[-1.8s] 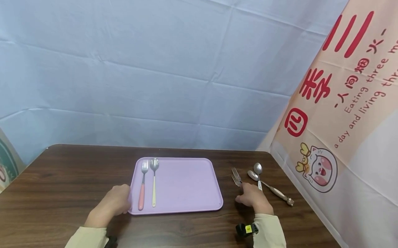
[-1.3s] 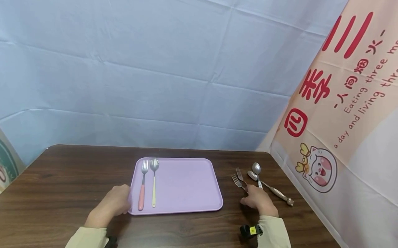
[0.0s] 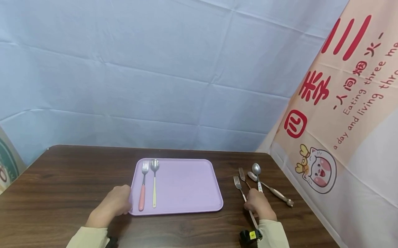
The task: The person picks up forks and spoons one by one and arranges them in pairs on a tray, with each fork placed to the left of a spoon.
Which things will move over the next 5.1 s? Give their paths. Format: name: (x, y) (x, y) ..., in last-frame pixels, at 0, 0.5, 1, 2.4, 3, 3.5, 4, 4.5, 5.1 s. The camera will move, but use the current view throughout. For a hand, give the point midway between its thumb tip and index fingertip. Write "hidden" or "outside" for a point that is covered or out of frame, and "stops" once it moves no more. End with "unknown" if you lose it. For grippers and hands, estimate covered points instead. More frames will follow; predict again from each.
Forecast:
fork with slim cream handle: (246, 200) (246, 200) (246, 198) (235, 190) (220, 188) (211, 189) (203, 188) (194, 187) (185, 186)
right hand: (254, 205) (253, 206) (254, 203) (241, 194) (225, 192) (216, 192) (209, 192) (199, 191) (190, 190)

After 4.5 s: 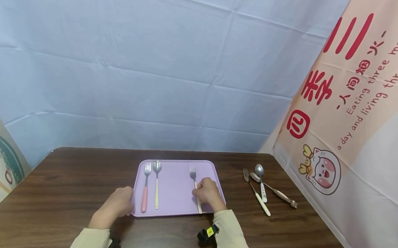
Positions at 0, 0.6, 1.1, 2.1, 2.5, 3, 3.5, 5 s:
fork with slim cream handle: (197, 189) (187, 187) (184, 187) (175, 186) stops
right hand: (201, 192) (193, 191) (190, 191) (180, 190) (179, 188) (177, 188) (177, 189) (180, 192)

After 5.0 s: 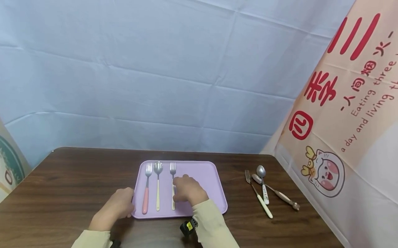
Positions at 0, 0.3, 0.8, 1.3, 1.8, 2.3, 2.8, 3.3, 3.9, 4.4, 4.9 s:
right hand: (182, 194) (182, 194) (189, 193) (203, 189) (215, 187) (230, 187) (243, 188) (252, 190) (259, 188) (266, 189) (270, 194)

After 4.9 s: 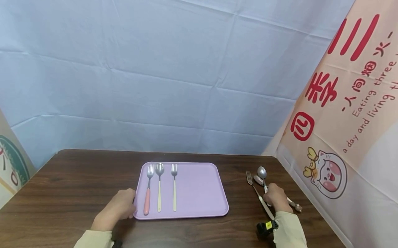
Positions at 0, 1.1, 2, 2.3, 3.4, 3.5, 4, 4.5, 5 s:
spoon with white patterned handle: (266, 186) (265, 185) (263, 180) (258, 180) (240, 180) (238, 180) (231, 180) (223, 180) (213, 180)
right hand: (272, 196) (275, 197) (271, 194) (265, 192) (246, 192) (244, 192) (238, 192) (231, 192) (223, 193)

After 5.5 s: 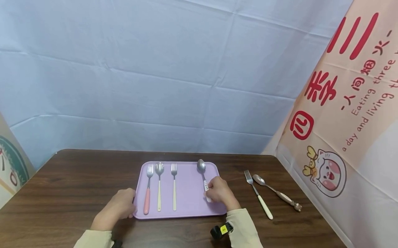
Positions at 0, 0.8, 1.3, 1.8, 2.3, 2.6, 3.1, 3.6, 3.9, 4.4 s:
spoon with white patterned handle: (205, 180) (194, 184) (189, 184) (187, 185) stops
right hand: (213, 193) (203, 196) (197, 197) (193, 198) stops

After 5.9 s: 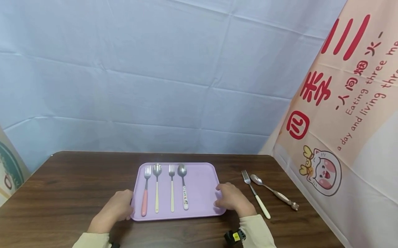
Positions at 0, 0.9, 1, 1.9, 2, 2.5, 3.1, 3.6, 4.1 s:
right hand: (221, 197) (240, 199) (242, 199) (255, 200) (256, 200) (261, 203) (264, 204) stops

